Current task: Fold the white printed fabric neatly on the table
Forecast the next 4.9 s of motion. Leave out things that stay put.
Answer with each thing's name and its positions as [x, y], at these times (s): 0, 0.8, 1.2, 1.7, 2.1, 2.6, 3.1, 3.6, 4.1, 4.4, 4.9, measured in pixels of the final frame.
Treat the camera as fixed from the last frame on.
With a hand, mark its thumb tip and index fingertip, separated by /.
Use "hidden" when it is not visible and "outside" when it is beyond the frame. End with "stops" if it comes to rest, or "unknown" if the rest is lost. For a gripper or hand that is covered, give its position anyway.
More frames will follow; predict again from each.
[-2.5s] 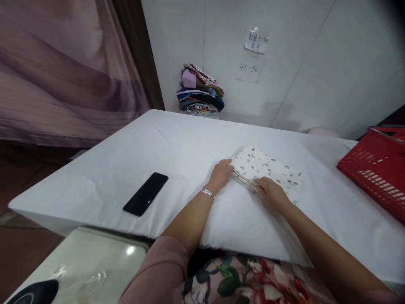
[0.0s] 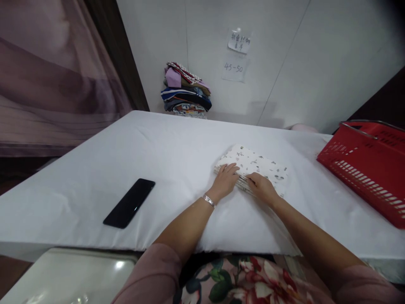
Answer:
left hand: [235, 178]/[238, 182] [235, 179]/[237, 181] [236, 180]/[235, 180] [223, 172]/[228, 171] [221, 172]/[226, 173] [221, 173]/[227, 172] [235, 176]/[237, 175] [242, 177]/[242, 176] [244, 180]/[243, 176] [247, 183]/[249, 182] [245, 182]/[248, 184]
right hand: [248, 180]/[243, 180] [244, 183]/[243, 185] [244, 182]/[243, 186] [244, 183]/[241, 185] [247, 185]/[242, 182] [271, 207]/[265, 196] [269, 194]/[262, 188] [262, 182]/[259, 177] [252, 179]/[249, 178] [253, 179]/[249, 177] [270, 192]/[266, 193]

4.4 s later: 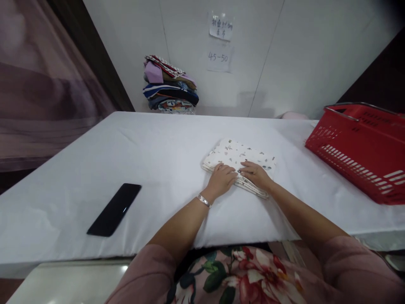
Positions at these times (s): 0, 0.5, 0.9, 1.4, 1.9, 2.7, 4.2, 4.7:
white printed fabric: [239, 163] [240, 163] [240, 163] [240, 164] [243, 167] [245, 172] stops
left hand: [235, 178]/[237, 176] [234, 177]/[237, 178] [234, 177]/[237, 178] [236, 180]/[240, 176] [215, 158]/[215, 155] [220, 169]/[216, 168] [214, 151]/[214, 148] [216, 153]/[214, 149]
right hand: [242, 173]/[238, 171] [258, 184]/[254, 185] [260, 186]/[257, 187] [275, 179]/[274, 177] [263, 175]/[271, 167] [235, 164]/[234, 156] [218, 159]/[216, 151] [217, 162]/[214, 153]

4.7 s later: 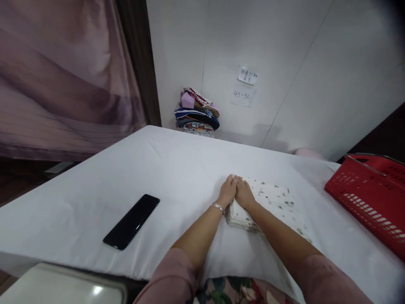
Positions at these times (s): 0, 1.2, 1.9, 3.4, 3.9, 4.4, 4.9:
left hand: [235, 179]/[232, 175] [233, 200]/[233, 189] [234, 201]/[241, 197] [234, 203]/[241, 198] [234, 202]/[239, 197] [237, 204]/[232, 196] [254, 223]/[254, 217]
right hand: [234, 189]/[232, 178] [235, 190]/[232, 182] [260, 189]/[261, 180] [269, 190]/[270, 183] [287, 201]/[287, 195] [297, 219]/[301, 208] [295, 224]/[288, 213]

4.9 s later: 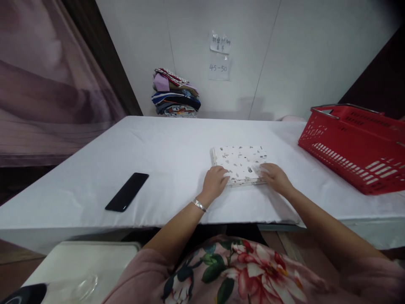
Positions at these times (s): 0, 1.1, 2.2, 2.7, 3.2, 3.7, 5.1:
white printed fabric: [241, 165] [244, 166] [227, 169] stops
left hand: [228, 177]/[229, 173] [222, 163]/[215, 159] [199, 158]/[202, 160] [200, 154]/[202, 160] [201, 158]/[202, 158] [203, 156]/[201, 157] [203, 163]/[197, 160]

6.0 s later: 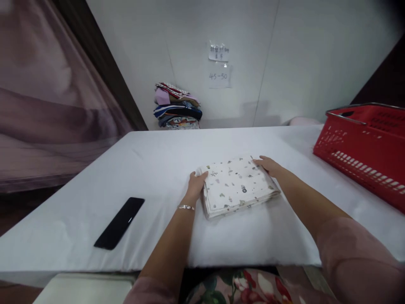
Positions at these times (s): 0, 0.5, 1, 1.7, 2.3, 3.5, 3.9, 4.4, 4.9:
white printed fabric: [237, 184] [233, 177] [233, 173] [230, 174] stops
left hand: [207, 171]/[194, 171] [203, 167]/[190, 165] [203, 172]/[194, 170] [204, 189]/[202, 184] [205, 194]/[204, 187] [203, 196]/[203, 186] [206, 176]/[204, 181] [204, 174]/[201, 172] [211, 185]/[216, 185]
right hand: [252, 160]/[259, 156] [247, 154]/[253, 149] [253, 164]/[258, 160] [219, 188]/[216, 187] [212, 195]/[208, 194] [209, 200]/[205, 197] [209, 201]/[203, 198] [208, 200]/[203, 197] [235, 193]/[229, 190]

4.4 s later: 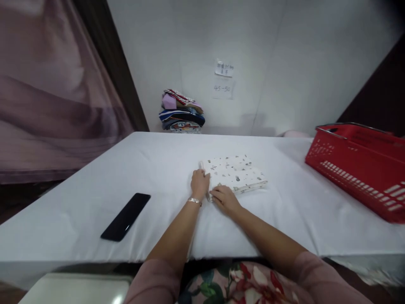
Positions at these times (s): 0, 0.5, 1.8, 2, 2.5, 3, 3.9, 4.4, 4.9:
left hand: [209, 174]/[206, 173] [216, 184]/[220, 185] [218, 185]/[220, 188] [219, 185]/[220, 189] [219, 186]/[221, 190] [220, 186]/[221, 189] [226, 192]/[226, 189] [225, 190]/[224, 194] [227, 193]/[226, 194]
right hand: [213, 198]/[209, 194] [238, 192]/[233, 189] [267, 181]/[264, 178] [268, 182]/[264, 179] [267, 182]/[264, 176] [258, 183]/[254, 177] [255, 185]/[250, 182] [251, 186]/[245, 181] [240, 189]/[236, 184]

